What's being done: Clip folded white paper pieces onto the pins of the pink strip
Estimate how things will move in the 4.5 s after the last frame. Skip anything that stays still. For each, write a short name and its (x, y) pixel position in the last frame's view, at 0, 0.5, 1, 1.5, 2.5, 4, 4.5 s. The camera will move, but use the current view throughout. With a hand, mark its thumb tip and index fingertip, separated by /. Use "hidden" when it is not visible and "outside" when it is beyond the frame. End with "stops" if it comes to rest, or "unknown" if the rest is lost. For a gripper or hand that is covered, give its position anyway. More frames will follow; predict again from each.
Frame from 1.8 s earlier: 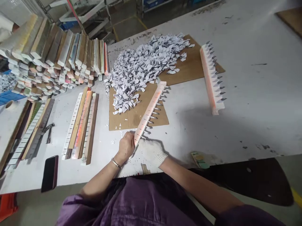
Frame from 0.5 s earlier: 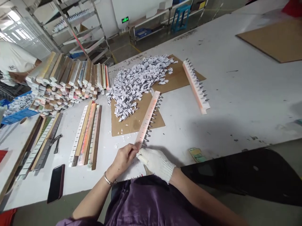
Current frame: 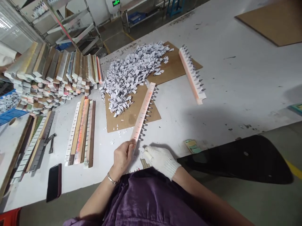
small cream-handled tool: (147, 156) (148, 155) (150, 154) (151, 153) (141, 157) hidden hidden
left hand: (132, 145)/(135, 145) (130, 138)/(133, 139) (130, 138)/(132, 141) (129, 136)/(131, 135) (131, 149)/(129, 151) (136, 154)/(132, 147) (138, 160)/(133, 148)
right hand: (147, 152)/(148, 156) (144, 148)/(144, 150) (141, 146)/(142, 149) (149, 148)/(149, 150) (140, 152)/(137, 150) (144, 153)/(144, 156) (138, 155)/(139, 155)

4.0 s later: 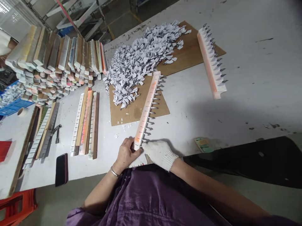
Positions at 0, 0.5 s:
right hand: (148, 148)/(148, 150) (142, 149)/(143, 150)

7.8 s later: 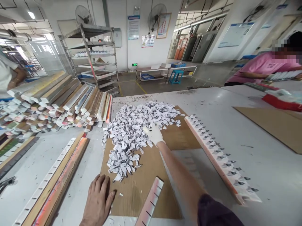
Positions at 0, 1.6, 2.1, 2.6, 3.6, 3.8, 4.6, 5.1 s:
pink slotted strip: (143, 218) (143, 218) (143, 218) (143, 218) outside outside outside outside
left hand: (112, 192)/(110, 179) (127, 206)/(128, 206) outside outside outside outside (122, 198)/(122, 195) (123, 198)/(122, 200)
right hand: (147, 128)/(150, 126) outside outside outside outside outside outside outside

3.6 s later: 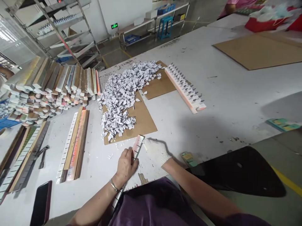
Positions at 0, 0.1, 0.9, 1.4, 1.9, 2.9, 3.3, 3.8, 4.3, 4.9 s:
small cream-handled tool: (145, 147) (146, 146) (146, 147) (147, 147) (144, 161) hidden hidden (151, 155) (149, 154) (145, 159)
folded white paper piece: hidden hidden hidden hidden (145, 161) (143, 150) (142, 147) stops
folded white paper piece: hidden hidden hidden hidden hidden hidden hidden hidden (122, 137) (142, 153)
left hand: (135, 159)/(133, 148) (136, 159)/(133, 148) (120, 135)/(120, 134) (120, 134)/(120, 135) (133, 157)/(140, 153) (139, 153)/(137, 148) (138, 153)/(137, 150) (120, 124)/(123, 123) (121, 137)/(122, 139) (138, 159)/(134, 155)
right hand: (146, 145)/(147, 148) (145, 145)/(146, 147) (146, 145)/(142, 139) (148, 145)/(144, 138) (144, 158)/(142, 159) unknown

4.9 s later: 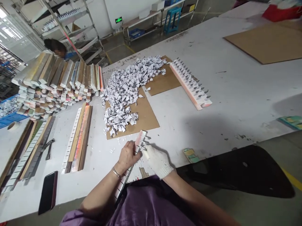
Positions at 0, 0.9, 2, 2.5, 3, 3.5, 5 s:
pink slotted strip: (128, 165) (129, 166) (129, 160) (129, 160) (130, 157) (130, 156) (127, 159)
small cream-handled tool: (146, 154) (145, 154) (153, 157) (146, 159) (144, 148) hidden (146, 152)
folded white paper piece: (143, 148) (139, 146) (139, 135) stops
folded white paper piece: hidden hidden hidden (140, 154) (142, 142) stops
left hand: (139, 153)/(135, 149) (138, 153)/(137, 147) (114, 135)/(114, 135) (138, 150)/(135, 152) (137, 149)/(134, 140) (137, 150)/(135, 140) (136, 153)/(132, 146)
right hand: (147, 150)/(146, 151) (146, 151)/(147, 150) (152, 153)/(151, 151) (145, 155)/(141, 150) (145, 146)/(146, 148) (144, 145)/(145, 147) (146, 150)/(145, 151)

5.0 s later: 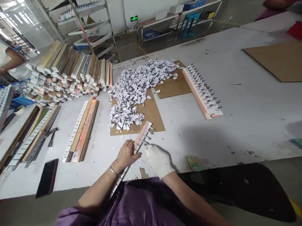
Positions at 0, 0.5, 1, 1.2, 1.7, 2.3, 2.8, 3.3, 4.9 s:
pink slotted strip: (130, 156) (130, 155) (129, 156) (131, 151) (132, 152) (132, 152) (132, 152) (133, 150) (135, 150)
small cream-handled tool: (148, 153) (144, 153) (144, 151) (147, 146) (147, 151) (150, 161) (150, 164) (145, 148) (145, 150)
folded white paper piece: (145, 143) (145, 141) (146, 140) (148, 134) stops
folded white paper piece: hidden hidden hidden hidden (123, 128) (143, 152) (144, 157) (145, 139) (147, 141)
left hand: (139, 153)/(135, 145) (138, 152)/(137, 147) (139, 150)/(138, 145) (137, 138)/(134, 133) (124, 129)/(124, 130) (143, 152)/(140, 156) (143, 157)/(143, 160) (139, 148)/(136, 145) (140, 149)/(138, 144)
right hand: (149, 151)/(147, 151) (143, 152)/(144, 152) (145, 149)/(144, 148) (146, 144)/(145, 137) (147, 147)/(144, 137) (146, 158)/(146, 161) (147, 159)/(150, 166) (147, 146)/(147, 148) (146, 148)/(148, 149)

